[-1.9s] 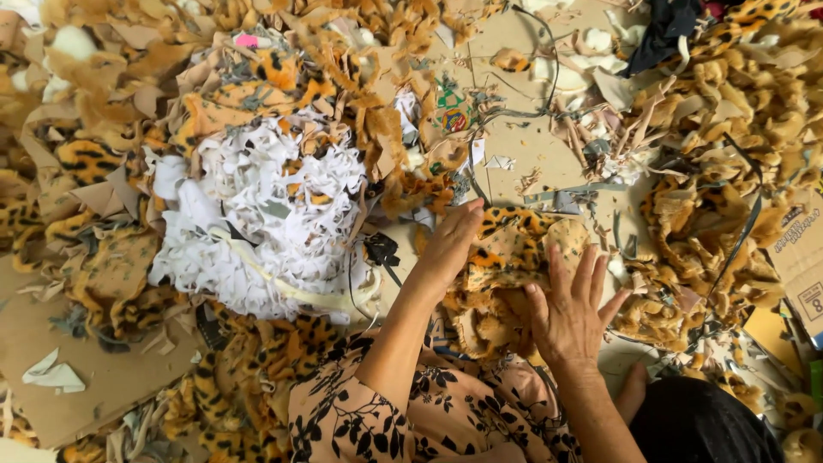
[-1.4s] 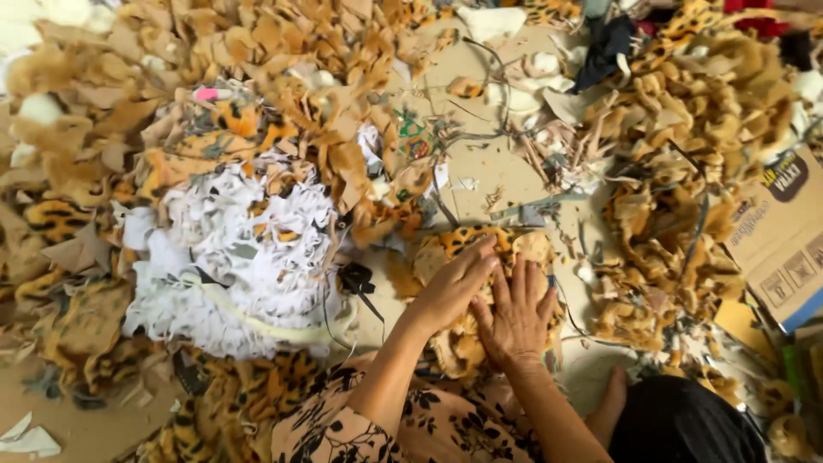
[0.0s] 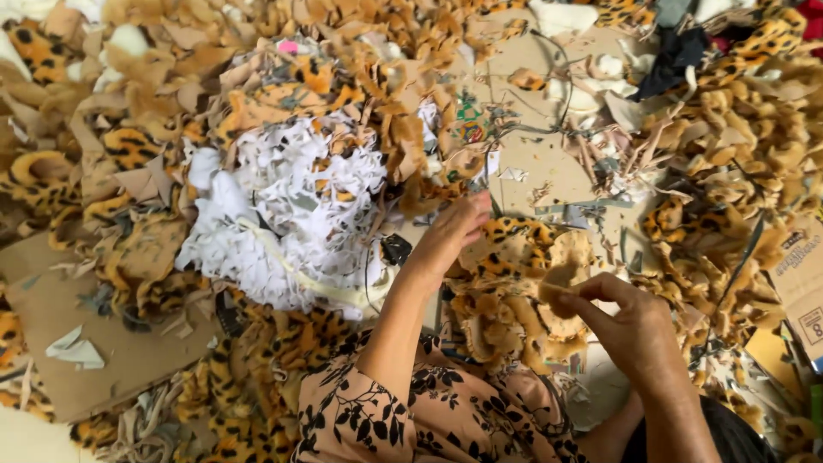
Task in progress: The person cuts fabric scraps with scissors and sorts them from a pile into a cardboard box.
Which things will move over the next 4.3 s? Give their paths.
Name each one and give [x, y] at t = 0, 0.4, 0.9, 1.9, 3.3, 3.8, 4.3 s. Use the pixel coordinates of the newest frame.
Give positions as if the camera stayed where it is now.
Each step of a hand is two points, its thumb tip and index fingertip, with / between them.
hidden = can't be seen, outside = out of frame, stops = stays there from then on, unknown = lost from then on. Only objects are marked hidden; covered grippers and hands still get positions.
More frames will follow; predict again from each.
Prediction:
small tan fur scrap: [558, 293] [509, 272] hidden hidden hidden hidden hidden
orange-tan fur strip: hidden hidden hidden hidden [716, 255] [520, 271] [492, 315]
left hand: [474, 207]/[487, 193] [443, 195]/[460, 187] [477, 209]/[473, 190] [542, 278]/[527, 243] [546, 252]/[551, 225] [472, 200]/[486, 185] [472, 211]/[482, 204]
right hand: [564, 302]/[570, 301] [513, 298]/[506, 297] [467, 319]/[482, 274] [491, 311]/[514, 274] [706, 274]/[708, 283] [533, 301]/[527, 294] [514, 326]/[516, 308]

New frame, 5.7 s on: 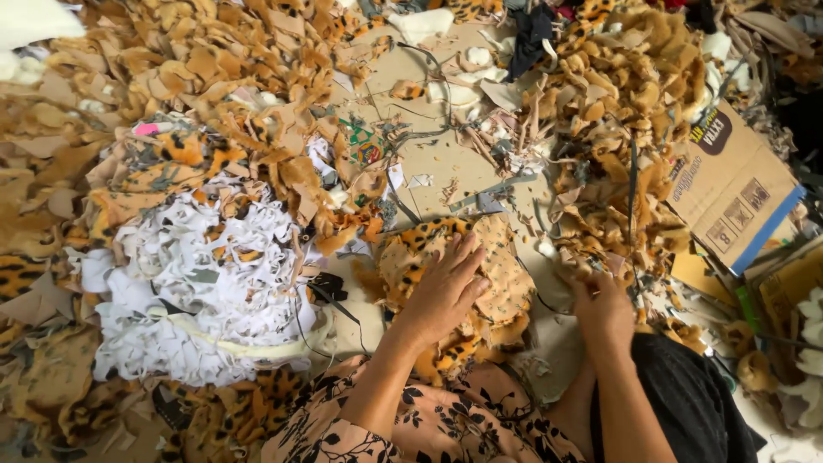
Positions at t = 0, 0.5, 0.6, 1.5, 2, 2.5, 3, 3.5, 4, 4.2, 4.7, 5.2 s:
long tan fur scrap bunch: [594, 268] [530, 238] [522, 228] [443, 295] [430, 282] [430, 282] hidden hidden hidden hidden hidden hidden
grey-green fabric strip: [489, 192] [489, 192] [489, 192] [489, 192] [489, 192] [489, 192] [489, 192] [489, 192] [489, 192] [489, 192] [573, 221] hidden
left hand: [487, 281]/[486, 248] [445, 254]/[464, 230] [423, 239]/[442, 221] [371, 219]/[386, 213] [364, 219]/[374, 211] [371, 214]/[377, 208] [463, 284]/[445, 241] [445, 255]/[430, 225] [423, 242]/[410, 219] [421, 241]/[410, 220] [406, 234]/[399, 217] [401, 231]/[396, 216]
right hand: [566, 288]/[584, 288] [570, 250]/[565, 238] [573, 243]/[567, 229] [473, 294]/[471, 273] [494, 296]/[500, 274] [443, 279]/[450, 252] [442, 296]/[442, 259] [448, 284]/[448, 256] [539, 224]/[538, 210] [489, 208]/[507, 178] [593, 223]/[598, 212] [487, 187]/[490, 162]

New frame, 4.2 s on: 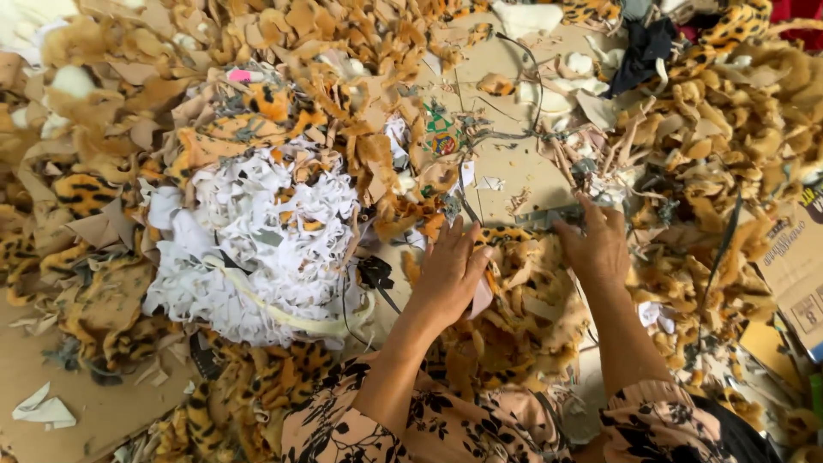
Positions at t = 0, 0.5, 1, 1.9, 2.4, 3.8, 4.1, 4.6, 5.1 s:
grey-green fabric strip: [547, 215] [645, 263] hidden hidden hidden hidden hidden hidden hidden
small brown fur scrap: hidden hidden hidden [623, 228] [526, 270] [497, 259] hidden hidden hidden
left hand: [491, 253]/[478, 227] [479, 244]/[469, 222] [474, 240]/[466, 221] [495, 255]/[505, 232] [512, 281]/[518, 241] [443, 218]/[448, 200] [502, 267]/[496, 233] [509, 296]/[491, 252] [508, 346]/[489, 294]
right hand: [555, 230]/[581, 202] [666, 269]/[673, 259] [562, 208]/[570, 182] [627, 242]/[629, 243] [531, 273]/[532, 244] [505, 273]/[514, 262] [504, 295]/[519, 259] [486, 305]/[495, 268] [491, 303]/[499, 267]

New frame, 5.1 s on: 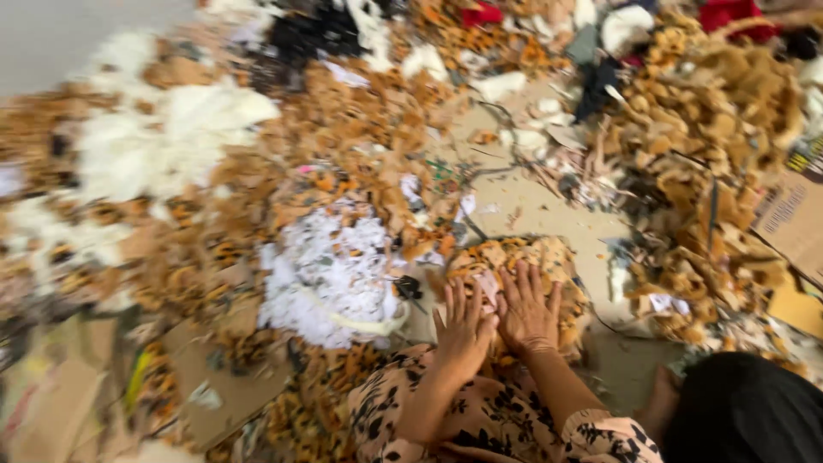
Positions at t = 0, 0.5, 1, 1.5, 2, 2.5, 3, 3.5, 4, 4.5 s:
stack of tan and leopard-print fur scraps: [514, 293] [518, 317] [521, 310] [506, 294] stops
left hand: [493, 317]/[478, 282] [447, 377]/[420, 344] [496, 344]/[469, 312] [494, 316]/[474, 292] [444, 341]/[421, 321] [417, 350]/[399, 337] [420, 349]/[407, 335] [446, 344]/[434, 322] [537, 366]/[532, 330] [752, 344]/[739, 296]
right hand: [497, 299]/[500, 270] [502, 321]/[500, 283] [494, 319]/[490, 291] [494, 313]/[487, 287] [491, 370]/[484, 354] [493, 425]/[515, 428] [507, 439]/[500, 423] outside outside [767, 355]/[762, 344]

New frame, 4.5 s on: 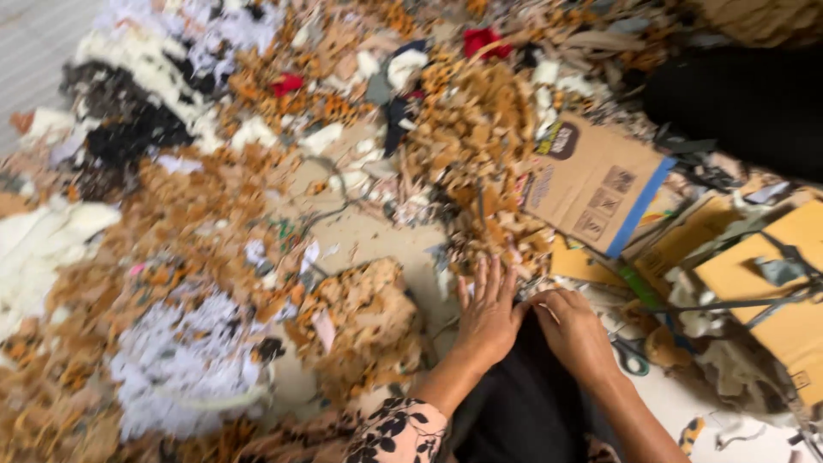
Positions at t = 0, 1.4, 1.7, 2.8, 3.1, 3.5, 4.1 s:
printed cardboard piece with blue edge: [594, 183] [362, 319] [359, 332] [361, 327] [360, 326] [363, 327] [367, 325]
left hand: [525, 306]/[512, 269] [301, 379]/[312, 333] [315, 395]/[302, 362] [346, 336]/[329, 316] stops
right hand: [534, 312]/[529, 304] [429, 303]/[431, 274] [420, 321]/[421, 293] [357, 332]/[340, 315] stops

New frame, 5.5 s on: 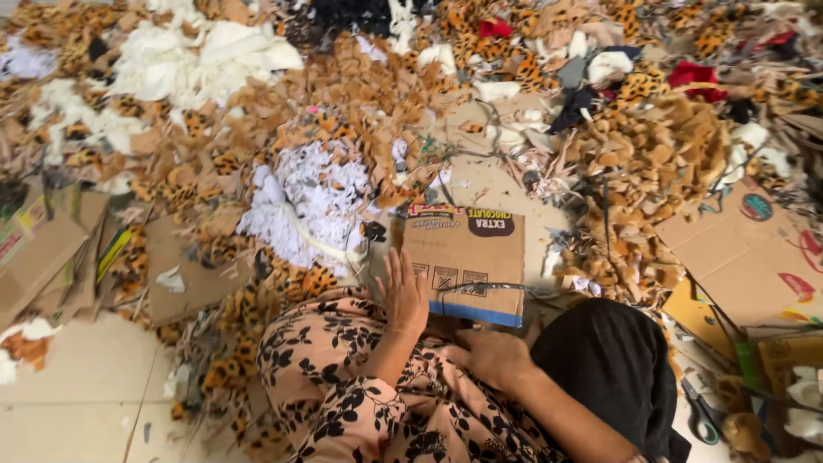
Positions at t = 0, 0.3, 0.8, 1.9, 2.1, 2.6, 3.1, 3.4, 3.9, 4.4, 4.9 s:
dark tying strap: [476, 287] [476, 287] [476, 287] [476, 287] [461, 269] [428, 230] [416, 214] [404, 206] [385, 193] [384, 192] [400, 192]
long black strap: [606, 216] [606, 216] [596, 208] [766, 272] [754, 272] hidden hidden hidden hidden hidden hidden
tan fur strip: hidden hidden hidden [508, 250] [465, 257] [448, 275] [462, 269] [474, 233] [430, 260] [427, 263] [408, 289]
left hand: [421, 273]/[402, 250] [435, 261]/[414, 239] [564, 276]/[543, 246] [511, 269]/[512, 245] [463, 264]/[463, 247] [435, 277]/[439, 260] [441, 265]/[448, 252] [424, 237]/[433, 234] [412, 231]/[424, 233] [408, 226]/[420, 227] [437, 235]/[450, 226]
right hand: [444, 347]/[460, 339] [439, 383]/[424, 367] [602, 263]/[593, 242] [515, 263]/[517, 242] [473, 274]/[474, 260] [468, 290]/[467, 273] [468, 283]/[469, 280] [469, 258]/[482, 262] [425, 265]/[441, 273] [433, 267]/[444, 262] [429, 277]/[435, 261]

